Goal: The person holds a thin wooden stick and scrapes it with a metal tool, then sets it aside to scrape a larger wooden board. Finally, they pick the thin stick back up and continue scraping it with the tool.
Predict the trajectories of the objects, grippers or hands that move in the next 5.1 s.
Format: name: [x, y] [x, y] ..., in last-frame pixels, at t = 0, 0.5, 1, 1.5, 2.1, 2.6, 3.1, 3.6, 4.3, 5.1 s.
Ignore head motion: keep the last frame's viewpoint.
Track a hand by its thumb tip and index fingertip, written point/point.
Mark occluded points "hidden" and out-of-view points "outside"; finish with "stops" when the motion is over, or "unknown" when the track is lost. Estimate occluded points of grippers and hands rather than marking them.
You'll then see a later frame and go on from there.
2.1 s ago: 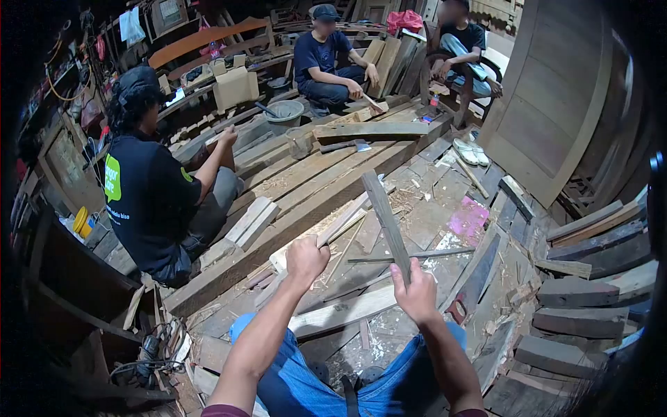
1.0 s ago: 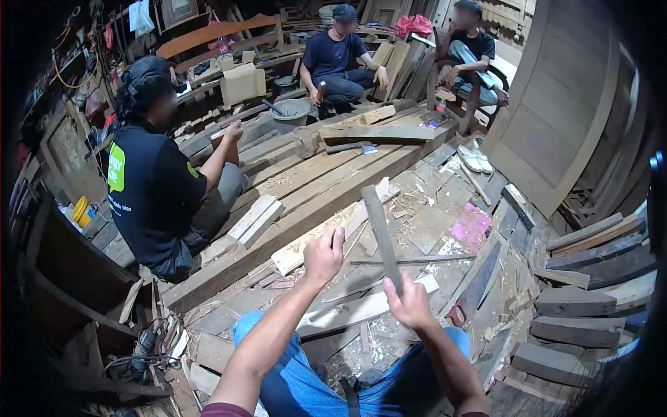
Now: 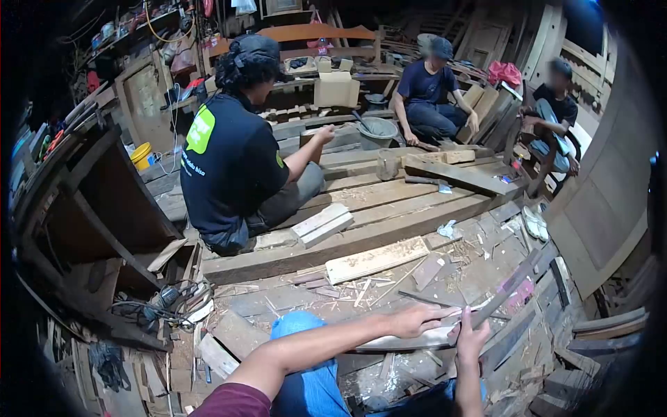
thin pale wooden stick: [459, 311] [461, 293] [464, 268] [459, 256] [459, 263] [461, 261] [456, 258] [461, 249] [456, 262] [456, 258]
long dark flat file: [507, 290] [511, 288] [480, 279] [444, 284] [472, 276] [453, 281] [483, 273] [451, 284] [462, 280] [456, 275]
left hand: [441, 327]/[458, 306] [432, 303]/[424, 303] [430, 291]/[422, 292] [421, 284]/[420, 283] [426, 286]/[424, 279] [422, 287]/[419, 280] [424, 281]/[420, 275] [424, 283]/[419, 274] [422, 290]/[417, 281] [421, 290]/[418, 279]
right hand: [466, 309]/[466, 313] [486, 308]/[485, 311] [463, 311]/[470, 309] [453, 316]/[464, 315] [461, 312]/[472, 312] [454, 318]/[465, 312] [465, 310]/[475, 305] [451, 322]/[464, 314] [470, 312]/[476, 319] [465, 308]/[474, 314]

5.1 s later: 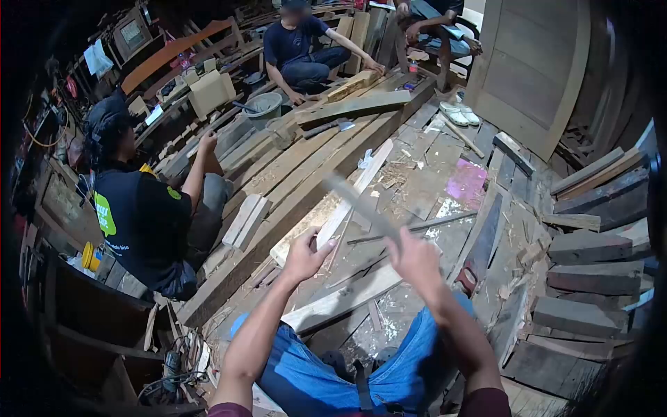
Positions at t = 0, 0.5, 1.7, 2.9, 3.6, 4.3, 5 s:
thin pale wooden stick: [354, 192] [354, 198] [371, 229] [343, 165] [461, 209] [596, 188] [501, 180]
long dark flat file: [363, 208] [395, 191] [432, 226] hidden hidden hidden hidden
left hand: [334, 242]/[328, 232] [332, 245]/[324, 235] [336, 262]/[331, 255] [360, 212]/[366, 216] [396, 119]/[420, 130] [579, 57]/[589, 91] [485, 212]/[473, 205]
right hand: [391, 237]/[406, 238] [397, 234]/[413, 232] [434, 243]/[445, 252] [442, 291]/[451, 288] [493, 305]/[475, 279] [543, 303]/[554, 291] [538, 352]/[480, 317]

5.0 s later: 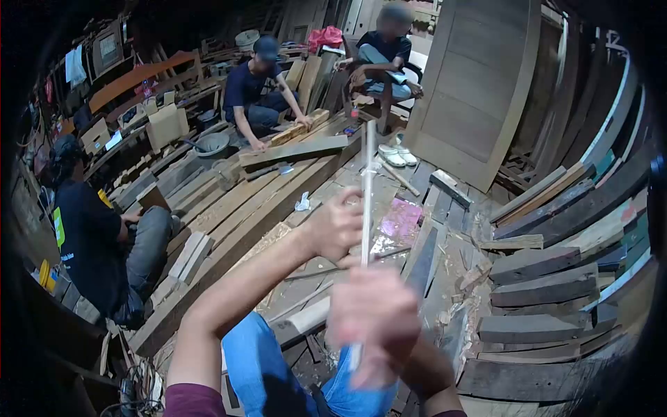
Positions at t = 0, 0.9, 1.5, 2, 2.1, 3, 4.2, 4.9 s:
thin pale wooden stick: [368, 214] [274, 306] [243, 269] [277, 288] [291, 286] [202, 197] [255, 291] [287, 273]
left hand: [372, 241]/[364, 236] [240, 269]/[249, 273] [224, 239]/[243, 248] [267, 255]/[281, 262] [286, 261]/[297, 271] [204, 267]/[246, 246] [249, 256]/[249, 265] [280, 288]/[281, 281]
right hand: [374, 341]/[340, 318] [333, 316]/[332, 329] [285, 353]/[292, 360] [264, 326]/[277, 340] [268, 300]/[283, 316] [213, 210]/[213, 230] [263, 331]/[259, 326] [291, 278]/[301, 254]

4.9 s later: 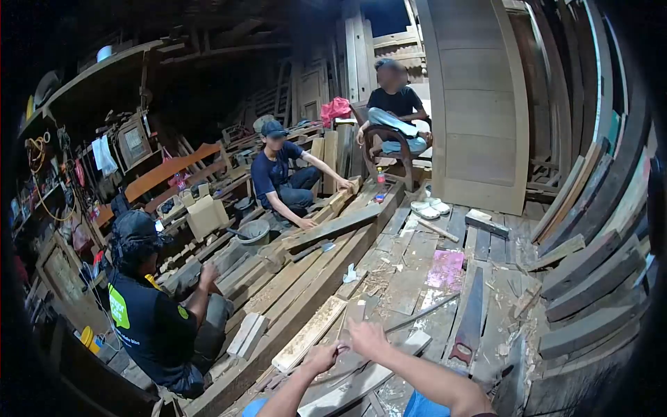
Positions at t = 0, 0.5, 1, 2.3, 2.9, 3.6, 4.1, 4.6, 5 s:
thin pale wooden stick: [342, 339] [314, 333] [333, 332] [458, 262] [450, 258] [443, 255] [470, 273] [622, 269] [534, 385]
left hand: [337, 353]/[337, 347] [312, 331]/[310, 324] [315, 319]/[336, 330] [434, 164]/[437, 169] [433, 159]/[437, 168] [428, 142]/[426, 152] [292, 314]/[324, 309] [334, 367]/[341, 373] [372, 376]/[379, 382]
right hand: [346, 343]/[352, 321] [334, 322]/[339, 338] [337, 344]/[354, 353] [482, 305]/[457, 324] [488, 322]/[460, 337] [481, 327]/[449, 334] [501, 262]/[480, 261] [632, 260]/[618, 226] outside

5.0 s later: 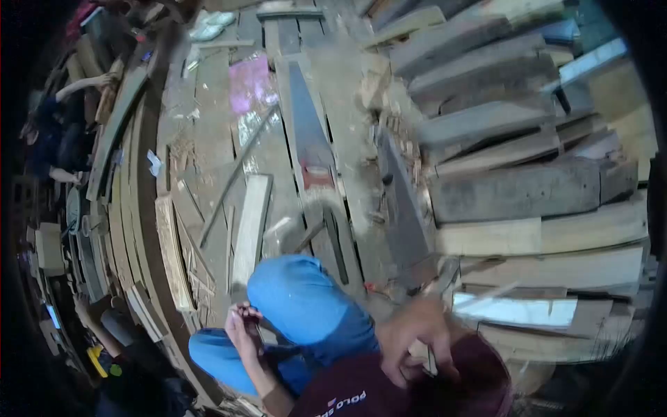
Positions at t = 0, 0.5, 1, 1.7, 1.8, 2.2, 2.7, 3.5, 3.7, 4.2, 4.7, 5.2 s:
thin pale wooden stick: [443, 287] [446, 291] [449, 286] [235, 282] [225, 288] [232, 278] [246, 259] [162, 372] [147, 396] outside outside outside
long dark flat file: [336, 245] [336, 245] [336, 245] [336, 245] [336, 245] [338, 223] [257, 280] [327, 172] [350, 198] [512, 330] [564, 393] [552, 396]
left hand: [225, 313]/[238, 307] [222, 330]/[232, 322] [197, 341]/[208, 334] [198, 330]/[195, 338] [198, 335]/[196, 346] [220, 328]/[217, 328] [253, 299]/[248, 297] [188, 376]/[182, 371] outside outside outside outside
right hand: [433, 377]/[401, 377] [441, 304]/[454, 299] [445, 293]/[451, 292] [286, 257]/[291, 244] [316, 258]/[327, 245] [338, 248]/[350, 239] [277, 288]/[282, 281] [345, 178]/[343, 159] [381, 227]/[401, 202] [506, 359]/[513, 346] [552, 416]/[553, 409] [543, 415]/[543, 406]

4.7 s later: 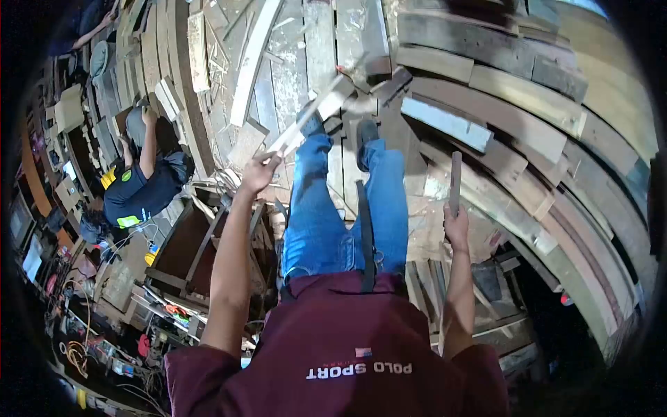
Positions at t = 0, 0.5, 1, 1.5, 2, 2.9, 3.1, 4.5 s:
thin pale wooden stick: [302, 117] [346, 167] [373, 167] [213, 150] [190, 83] [250, 253] [263, 277] [133, 68]
long dark flat file: [455, 186] [450, 199] [441, 207] [376, 162] [190, 56] [266, 227] [279, 249] [133, 48]
left hand: [280, 156]/[274, 156] [342, 194]/[343, 195] [355, 214]/[348, 205] [242, 212]/[239, 199] [222, 165]/[213, 146] unknown
right hand: [444, 206]/[448, 206] [443, 217]/[446, 212] [432, 225]/[440, 218] [378, 200]/[382, 192] [242, 95]/[220, 59] unknown

